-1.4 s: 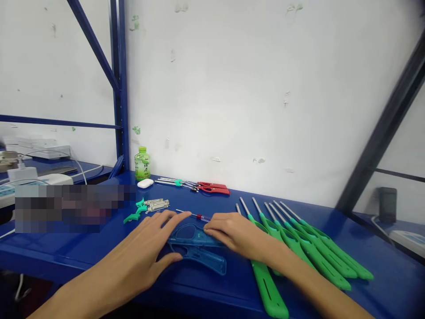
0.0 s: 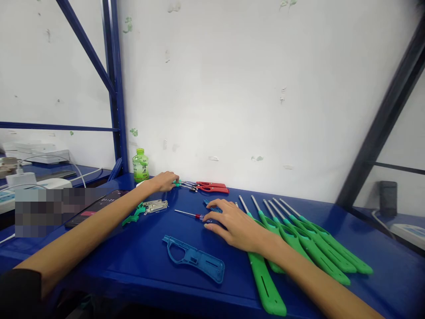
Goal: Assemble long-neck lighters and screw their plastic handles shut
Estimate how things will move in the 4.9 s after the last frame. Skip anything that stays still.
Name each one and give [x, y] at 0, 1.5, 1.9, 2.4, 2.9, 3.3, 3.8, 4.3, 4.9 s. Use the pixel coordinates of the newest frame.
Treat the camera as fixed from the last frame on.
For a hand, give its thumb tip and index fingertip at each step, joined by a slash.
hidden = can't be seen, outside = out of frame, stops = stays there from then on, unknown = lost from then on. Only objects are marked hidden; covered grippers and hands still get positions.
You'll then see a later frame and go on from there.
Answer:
metal lighter neck with teal collar and wires: [177, 184] [158, 239] [156, 242] [156, 245] [154, 243] [154, 243] [155, 241] stops
left hand: [178, 187]/[179, 181] [158, 243]/[163, 238] [155, 243]/[170, 235] [157, 243]/[169, 241] [155, 245]/[171, 234] [163, 242]/[170, 244] [166, 241]/[169, 246] [167, 240]/[170, 252] [164, 238]/[167, 251]
right hand: [208, 227]/[203, 222] [195, 251]/[187, 229] [196, 246]/[187, 238] [196, 250]/[183, 244] [196, 252]/[184, 244] [195, 252]/[184, 244] [196, 251]/[184, 244] [197, 252]/[185, 244] [197, 252]/[187, 244]

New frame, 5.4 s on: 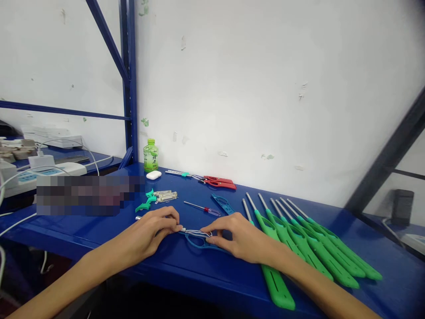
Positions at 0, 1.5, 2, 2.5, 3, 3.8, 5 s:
teal plastic trigger: [151, 199] [151, 199] [151, 199] [151, 199] [151, 199] [151, 196] [197, 239]
left hand: [176, 225]/[176, 239] [178, 234]/[180, 234] [178, 233]/[180, 236] [179, 231]/[180, 235] [155, 198]/[153, 195] [149, 200]/[149, 194] [190, 232]/[193, 238]
right hand: [207, 241]/[198, 235] [206, 241]/[203, 233] [208, 253]/[204, 239] [208, 251]/[203, 243] [208, 247]/[203, 239] [211, 240]/[204, 233] [212, 232]/[201, 227]

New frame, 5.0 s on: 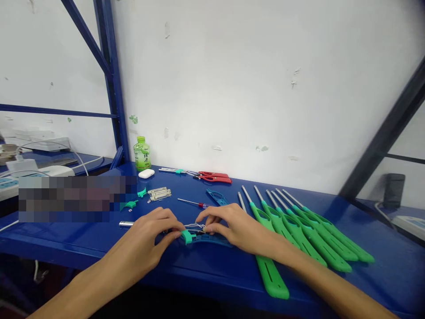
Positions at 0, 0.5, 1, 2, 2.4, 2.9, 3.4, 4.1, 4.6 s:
teal plastic trigger: [187, 237] [192, 235] [194, 234] stops
left hand: [182, 229]/[186, 235] [184, 228]/[189, 233] [186, 229]/[190, 233] [184, 226]/[195, 231] [186, 224]/[194, 232] [185, 225]/[193, 233] [187, 234]/[197, 238] [192, 235]/[198, 235] [191, 234]/[198, 237]
right hand: [205, 228]/[194, 224] [205, 229]/[196, 227] [204, 231]/[198, 226] [202, 238]/[197, 233] [203, 236]/[197, 231] [202, 239]/[197, 233] [201, 242]/[198, 235] [201, 241]/[198, 235] [202, 241]/[208, 238]

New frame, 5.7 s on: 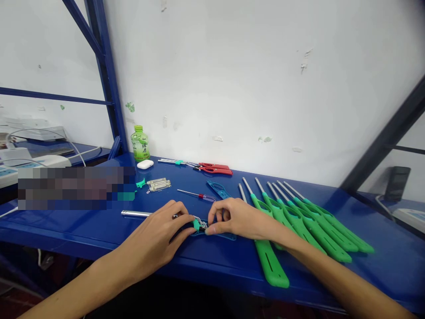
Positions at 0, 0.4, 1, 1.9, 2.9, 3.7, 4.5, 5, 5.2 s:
left hand: [192, 226]/[199, 224] [192, 227]/[201, 223] [192, 225]/[198, 222] [193, 232]/[201, 230] [185, 223]/[192, 226] stops
right hand: [203, 236]/[210, 227] [207, 246]/[211, 230] [208, 246]/[210, 230] [201, 222]/[204, 226] [203, 221]/[205, 227] [201, 221]/[202, 226] [206, 224]/[201, 228] [206, 224]/[197, 225] [205, 224]/[196, 225]

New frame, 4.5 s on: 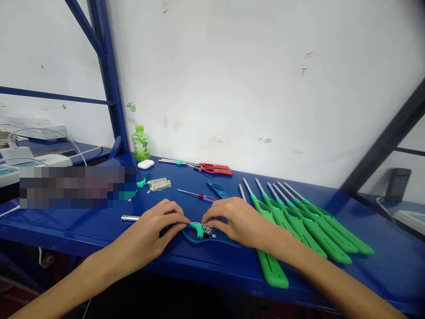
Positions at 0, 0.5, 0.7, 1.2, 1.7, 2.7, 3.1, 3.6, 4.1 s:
left hand: [185, 223]/[192, 227] [185, 224]/[195, 222] [184, 223]/[196, 222] [185, 224]/[196, 226] [186, 224]/[195, 222] [185, 224]/[194, 225] [185, 223]/[193, 226] [187, 228]/[192, 234] [176, 220]/[181, 226]
right hand: [206, 224]/[201, 228] [206, 225]/[197, 225] [205, 224]/[196, 225] [207, 224]/[197, 226] [207, 227]/[196, 227] [208, 227]/[200, 225] [212, 230]/[203, 233] [211, 229]/[207, 235] [211, 228]/[207, 233]

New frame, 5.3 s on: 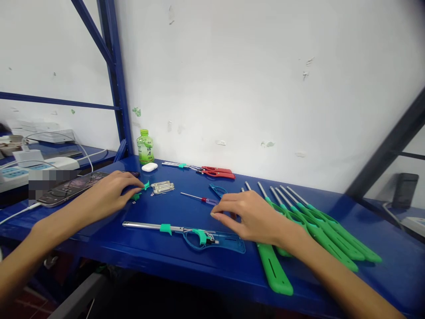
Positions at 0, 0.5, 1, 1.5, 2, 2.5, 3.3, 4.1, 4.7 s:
clear lighter fuel tank: [161, 185] [162, 185] [197, 191] [213, 194] [213, 202] [213, 201] [220, 185] stops
tiny white valve fitting: hidden hidden hidden [153, 194] [153, 194] [153, 192] [204, 182] [207, 179] [208, 177]
left hand: [145, 187]/[145, 188] [162, 190]/[158, 193] [184, 185]/[182, 187] [166, 174]/[171, 176] [154, 190]/[149, 189] [156, 194]/[150, 194] [201, 180]/[205, 184] [204, 179]/[206, 173] [204, 178]/[203, 173]
right hand: [214, 216]/[212, 218] [214, 215]/[214, 218] [208, 218]/[204, 177] [215, 199]/[214, 200] [215, 206]/[210, 201] [216, 206]/[208, 201] [225, 186]/[213, 177] [224, 189]/[212, 179] [223, 190]/[210, 178]

